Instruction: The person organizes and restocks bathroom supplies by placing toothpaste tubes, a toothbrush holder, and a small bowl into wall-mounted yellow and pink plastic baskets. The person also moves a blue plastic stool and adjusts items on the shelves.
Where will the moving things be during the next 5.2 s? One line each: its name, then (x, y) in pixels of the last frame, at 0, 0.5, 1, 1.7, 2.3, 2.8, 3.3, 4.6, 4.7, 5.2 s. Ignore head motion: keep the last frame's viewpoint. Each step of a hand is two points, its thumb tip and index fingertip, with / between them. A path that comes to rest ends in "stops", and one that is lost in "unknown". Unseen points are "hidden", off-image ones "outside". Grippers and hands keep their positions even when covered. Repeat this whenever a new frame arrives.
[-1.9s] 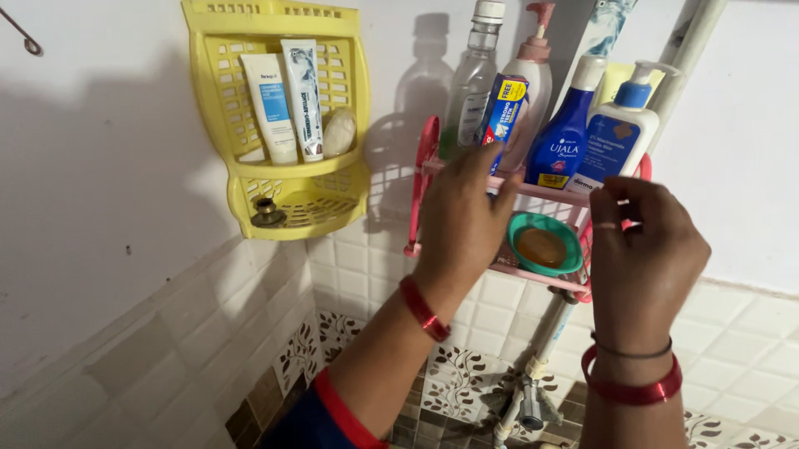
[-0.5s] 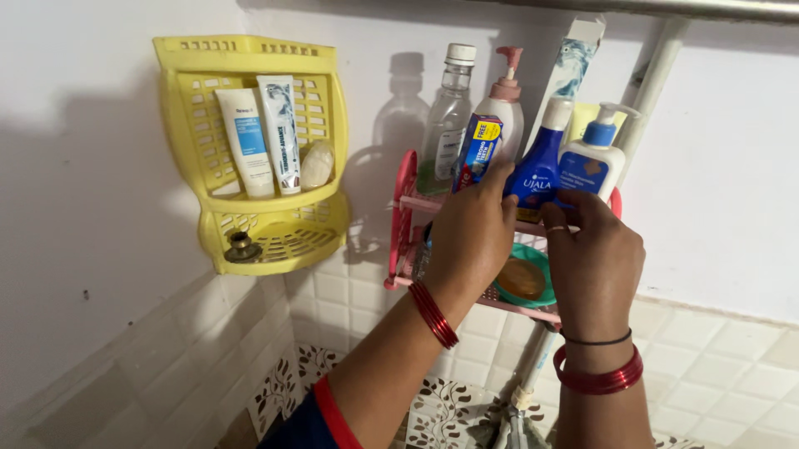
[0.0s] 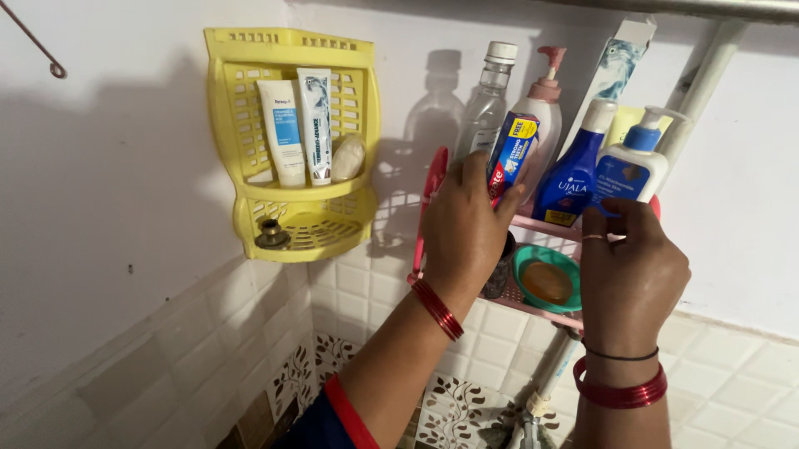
blue and red Colgate toothpaste box: (509, 156) (524, 155) (455, 140) (236, 154) (254, 147) (257, 150) stops
left hand: (519, 189)/(488, 158) (521, 189)/(496, 178) (465, 178)/(437, 168) (252, 177)/(228, 175) (266, 171)/(247, 164) (265, 171)/(246, 164) (255, 169)/(240, 166) (309, 200)/(294, 147) (327, 200)/(314, 148) (420, 210)/(414, 156)
right hand: (597, 210)/(607, 211) (612, 228)/(611, 221) unknown

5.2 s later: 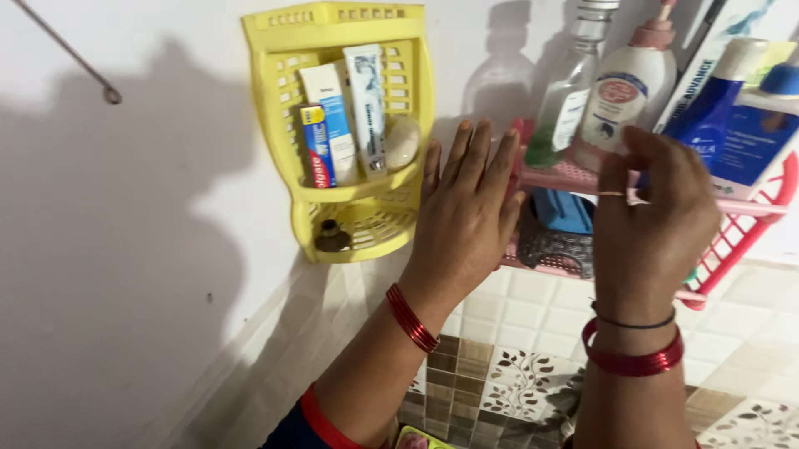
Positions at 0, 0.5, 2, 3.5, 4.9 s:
blue Ujala bottle: (702, 128) (702, 128) (684, 137) (629, 133) (648, 131)
white pump bottle with blue label: (753, 140) (753, 140) (753, 140) (758, 141) (777, 149)
left hand: (514, 194)/(507, 132) (658, 197)/(660, 122) (673, 188)/(666, 125) (626, 186)/(611, 127) (642, 178)/(620, 143)
right hand: (618, 161)/(630, 144) outside (755, 171)/(793, 146) (752, 180)/outside (770, 184)/outside

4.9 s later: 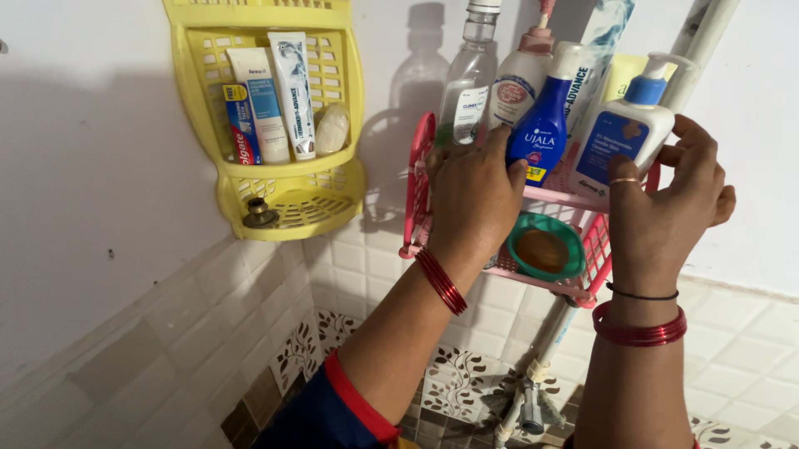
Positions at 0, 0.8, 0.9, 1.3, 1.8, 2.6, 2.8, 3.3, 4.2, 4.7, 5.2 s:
blue Ujala bottle: (542, 128) (533, 147) stops
left hand: (523, 164)/(507, 133) (509, 170)/(494, 123) (510, 173)/(495, 123) (518, 192)/(502, 133) (518, 209)/(520, 157) (500, 227)/(504, 176) (463, 247)/(452, 184) (368, 265)/(342, 209) (243, 254)/(208, 205) (299, 256)/(273, 203) (442, 271)/(424, 216)
right hand: (617, 170)/(671, 124) (602, 192)/(652, 150) (595, 188)/(640, 146) (585, 191)/(616, 157) (529, 209)/(534, 174) (512, 224)/(516, 190) (497, 232)/(501, 217) (394, 233)/(403, 214) (249, 249)/(240, 216) (301, 246)/(296, 221) (490, 243)/(492, 235)

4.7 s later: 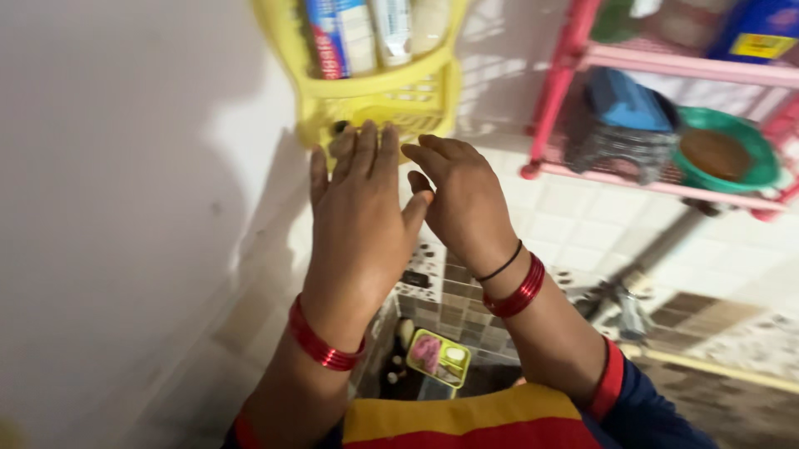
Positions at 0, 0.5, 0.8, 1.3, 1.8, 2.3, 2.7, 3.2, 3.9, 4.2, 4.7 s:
green soap dish with brown soap: (722, 151) (722, 151) (722, 151) (754, 151) (781, 170) (575, 180) (421, 132) (398, 114) (380, 120) stops
left hand: (427, 195)/(388, 125) (642, 210)/(619, 130) (736, 236)/(732, 147) (755, 238)/(751, 149) (699, 233)/(683, 145) (498, 209)/(462, 140) (365, 217)/(310, 156) (342, 210)/(290, 156) (413, 219)/(373, 153) (543, 237)/(520, 165) (644, 238)/(617, 166)
right hand: (417, 178)/(409, 146) (728, 165)/(742, 155) (775, 195)/(791, 186) (773, 197)/(780, 193) outside (625, 260)/(635, 242) (428, 177)/(429, 169) (396, 142)/(395, 137) (424, 171)/(420, 154) (608, 176)/(616, 181) (668, 195)/(718, 162)

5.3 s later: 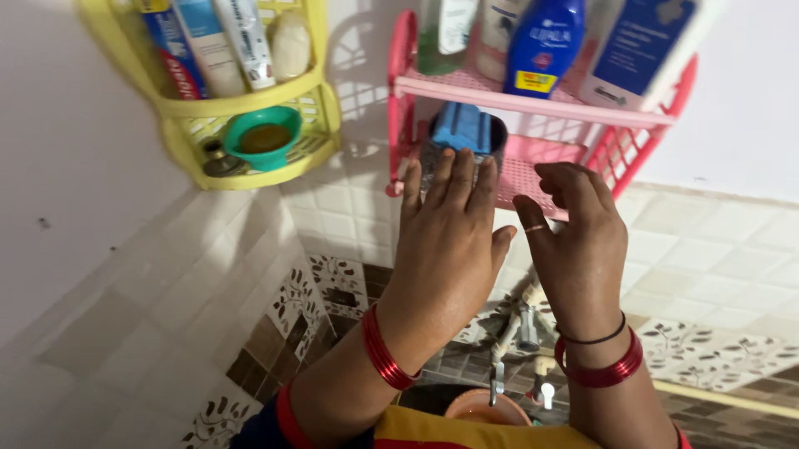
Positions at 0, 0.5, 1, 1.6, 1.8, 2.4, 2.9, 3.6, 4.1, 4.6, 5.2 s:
left hand: (511, 230)/(485, 160) (583, 246)/(565, 171) (614, 282)/(623, 203) (776, 406)/outside outside outside outside outside outside outside outside
right hand: (522, 203)/(542, 172) (594, 219)/(618, 196) (642, 260)/(666, 243) outside outside outside outside outside outside outside outside

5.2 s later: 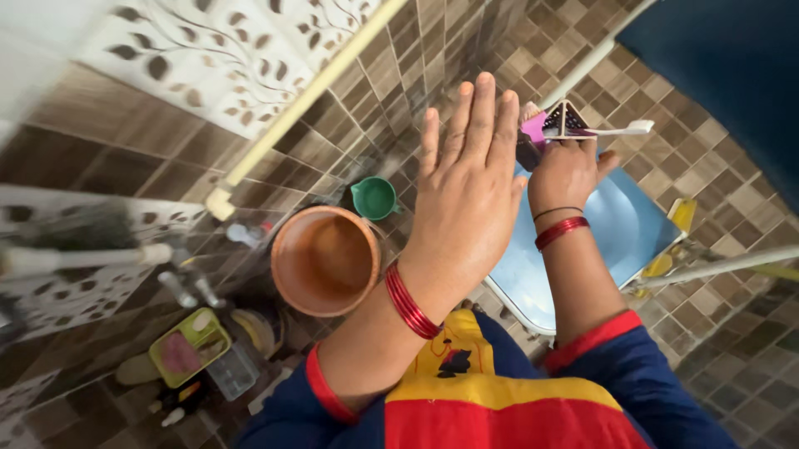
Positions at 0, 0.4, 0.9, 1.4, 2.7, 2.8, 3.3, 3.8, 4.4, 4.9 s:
left hand: (518, 179)/(507, 95) (458, 206)/(409, 80) unknown
right hand: (554, 147)/(549, 147) (555, 130)/(547, 156) unknown

